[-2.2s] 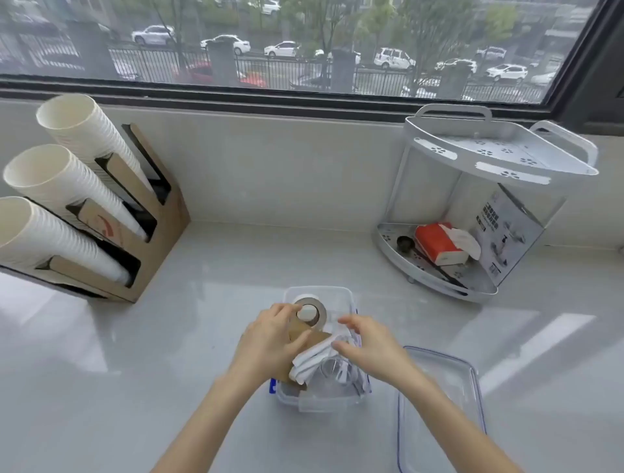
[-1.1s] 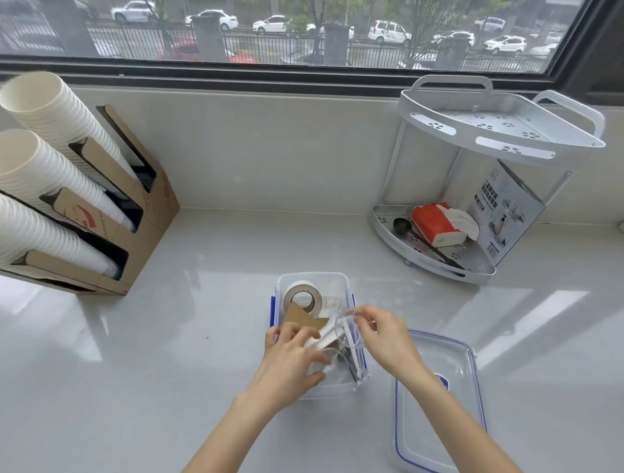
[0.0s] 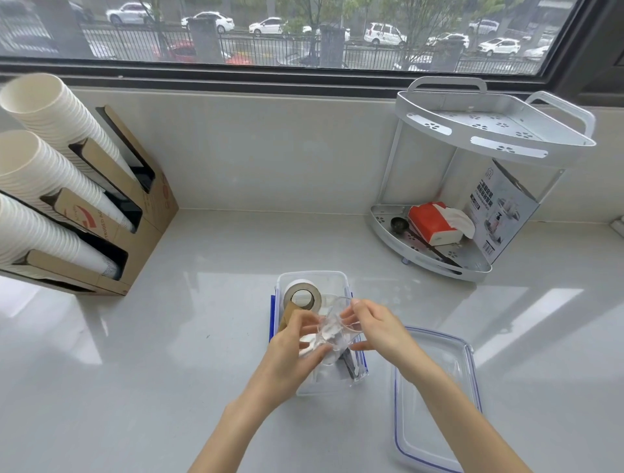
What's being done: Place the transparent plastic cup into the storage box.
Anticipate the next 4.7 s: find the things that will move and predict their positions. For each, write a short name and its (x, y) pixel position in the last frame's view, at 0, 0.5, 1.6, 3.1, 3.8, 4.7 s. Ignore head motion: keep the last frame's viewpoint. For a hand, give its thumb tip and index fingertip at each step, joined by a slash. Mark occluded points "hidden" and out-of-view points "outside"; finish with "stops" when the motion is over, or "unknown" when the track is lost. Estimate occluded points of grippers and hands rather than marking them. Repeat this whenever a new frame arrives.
stack of small clear plastic cups: (338, 324) (327, 327) (350, 322) (326, 328) (311, 351) (310, 335)
left hand: (332, 344)/(326, 327) (323, 343)/(321, 314) (305, 346)/(282, 317) (301, 331)/(308, 331) (289, 341)/(309, 333) (304, 336)/(305, 321)
right hand: (351, 297)/(339, 316) (342, 321)/(331, 320) (371, 318)/(359, 316) (348, 314)/(335, 314) (325, 331)/(310, 329) (305, 345)/(305, 329)

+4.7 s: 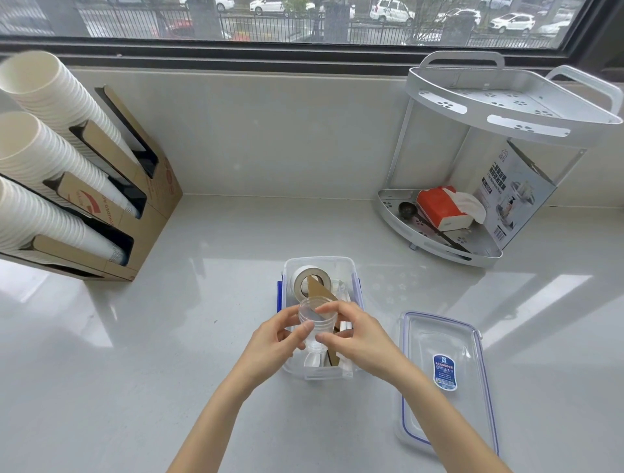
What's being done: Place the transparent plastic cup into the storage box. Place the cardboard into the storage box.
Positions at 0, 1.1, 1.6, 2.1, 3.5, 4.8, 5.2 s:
stack of small clear plastic cups: (318, 320) (354, 291) (354, 295) (355, 298) (353, 299) (347, 304) (348, 304)
brown cardboard pieces: (323, 297) (323, 297) (323, 297) (324, 303) (311, 298) (297, 294) (297, 294)
left hand: (312, 321)/(313, 306) (306, 264)/(305, 260) (301, 272)/(301, 266) (311, 280)/(312, 274) (294, 295)/(292, 298) (287, 316)/(280, 277) (288, 322)/(279, 288)
right hand: (313, 330)/(314, 314) (351, 295)/(354, 280) (350, 297)/(353, 281) (350, 304)/(355, 285) (350, 303)/(352, 292) (345, 307)/(345, 298) (344, 308)/(344, 300)

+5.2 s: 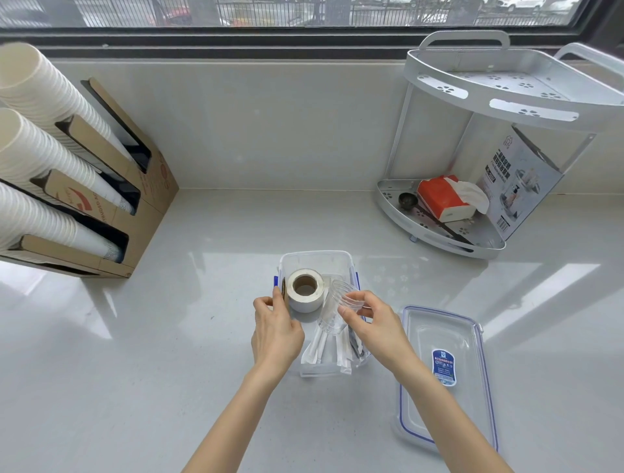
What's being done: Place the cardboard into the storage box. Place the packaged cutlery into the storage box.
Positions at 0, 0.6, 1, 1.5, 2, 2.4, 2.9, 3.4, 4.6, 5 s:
stack of small clear plastic cups: (343, 300) (341, 304) (352, 300) (357, 298) (357, 298) (335, 300) (314, 325) (312, 327) hidden (312, 346)
bunch of white paper-wrapped straws: (330, 341) (330, 341) (330, 341) (339, 324) (343, 334) (336, 303) (336, 303) (336, 303) (339, 336) (336, 334)
left hand: (283, 319)/(274, 284) (283, 333)/(278, 282) (293, 314)/(283, 283) (326, 334)/(316, 325) (332, 327)/(335, 322) (307, 309)/(309, 283) (303, 314)/(307, 308) (299, 314)/(308, 304) (345, 305)/(335, 301) (348, 298)/(346, 305)
right hand: (339, 305)/(340, 296) (335, 306)/(338, 297) (348, 301)/(350, 292) (356, 299)/(359, 290) (353, 299)/(356, 289) (325, 301)/(335, 283) (303, 329)/(319, 308) (309, 322)/(311, 305) (362, 309)/(360, 296) (362, 310)/(358, 296)

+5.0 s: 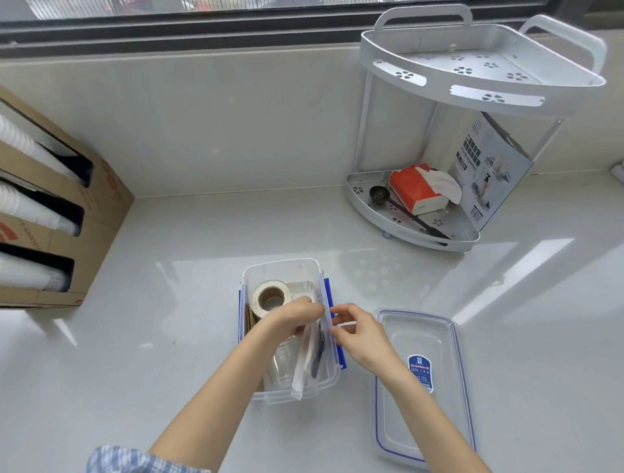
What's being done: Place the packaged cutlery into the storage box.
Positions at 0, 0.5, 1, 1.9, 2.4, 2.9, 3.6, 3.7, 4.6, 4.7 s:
bunch of white paper-wrapped straws: (306, 349) (310, 346) (307, 352) (284, 331) (267, 320) (254, 315) (285, 345) (288, 348) (299, 330) (300, 331)
wrapped black plastic fork: (318, 351) (316, 346) (306, 359) (301, 356) (341, 342) (326, 355) (329, 330) (329, 333) (359, 331) (355, 332)
wrapped white plastic spoon: hidden hidden hidden hidden (290, 333) (284, 333) (326, 297) (328, 301) (359, 306) (355, 307)
left hand: (318, 309)/(317, 316) (322, 319)/(318, 318) (313, 320)/(315, 311) (294, 301)/(309, 299) (262, 288)/(265, 283) (243, 280)/(245, 278) (285, 306)/(291, 306) (290, 309)/(298, 307) (318, 317)/(315, 307) (317, 321)/(313, 314)
right hand: (331, 323)/(328, 306) (329, 320)/(327, 306) (322, 323)/(325, 319) (291, 329)/(293, 308) (317, 307)/(307, 303) (289, 330)/(288, 318) (327, 275)/(326, 282) (327, 277)/(322, 283) (352, 278)/(347, 275) (348, 280)/(342, 276)

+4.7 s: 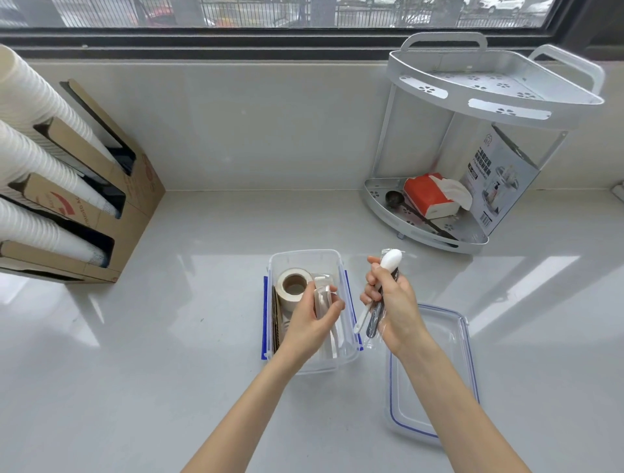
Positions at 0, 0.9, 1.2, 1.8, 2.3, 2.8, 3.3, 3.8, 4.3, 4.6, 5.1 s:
bunch of white paper-wrapped straws: (327, 307) (327, 301) (332, 302) (332, 311) (331, 316) (332, 315) (330, 319) (331, 328) stops
wrapped black plastic fork: (378, 307) (380, 313) (381, 315) (381, 312) (378, 313) (381, 315) (377, 314) (352, 321) (316, 309) (318, 310) (324, 322)
wrapped white plastic spoon: (377, 288) (375, 297) (377, 298) (378, 297) (375, 299) (377, 301) (373, 299) (355, 296) (330, 299) (327, 303) (328, 317)
left hand: (342, 300)/(339, 293) (334, 298)/(337, 295) (335, 305)/(338, 292) (341, 304)/(331, 292) (342, 290)/(340, 295) (344, 289)/(350, 298) (340, 281)/(333, 283) (340, 286)/(344, 279) (320, 295)/(322, 284) (319, 298)/(322, 290) (324, 293)/(339, 298)
right hand: (371, 264)/(367, 259) (368, 273)/(363, 268) (370, 274)/(364, 269) (371, 270)/(365, 275) (370, 272)/(361, 275) (369, 275)/(363, 278) (377, 276)/(359, 280) (349, 282)/(343, 274) (331, 285)/(322, 279) (333, 300)/(325, 285) (334, 306)/(319, 311)

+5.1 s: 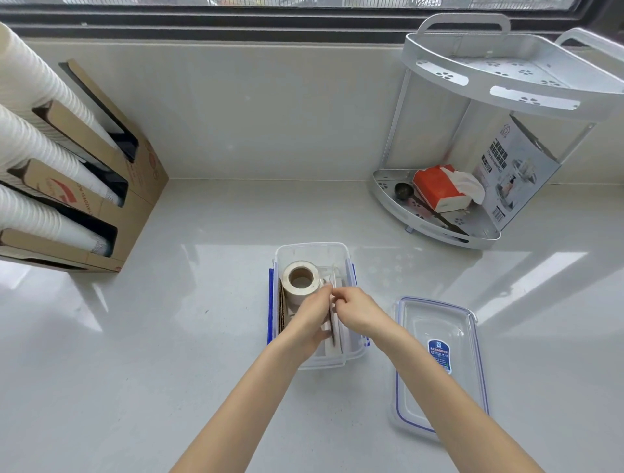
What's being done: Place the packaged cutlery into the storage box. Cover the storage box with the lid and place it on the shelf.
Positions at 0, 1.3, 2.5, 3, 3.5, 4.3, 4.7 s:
clear lid with blue trim: (440, 364) (448, 372) (440, 326) (361, 299) (315, 299) stops
left hand: (332, 288)/(346, 293) (418, 344)/(400, 323) (399, 335)/(386, 306) (320, 313)/(313, 287) (280, 315)/(272, 292) stops
right hand: (341, 301)/(326, 306) (478, 359)/(478, 342) (480, 332)/(475, 312) (400, 303)/(403, 286) (353, 303)/(354, 285) (349, 302)/(356, 288) (349, 305)/(367, 306)

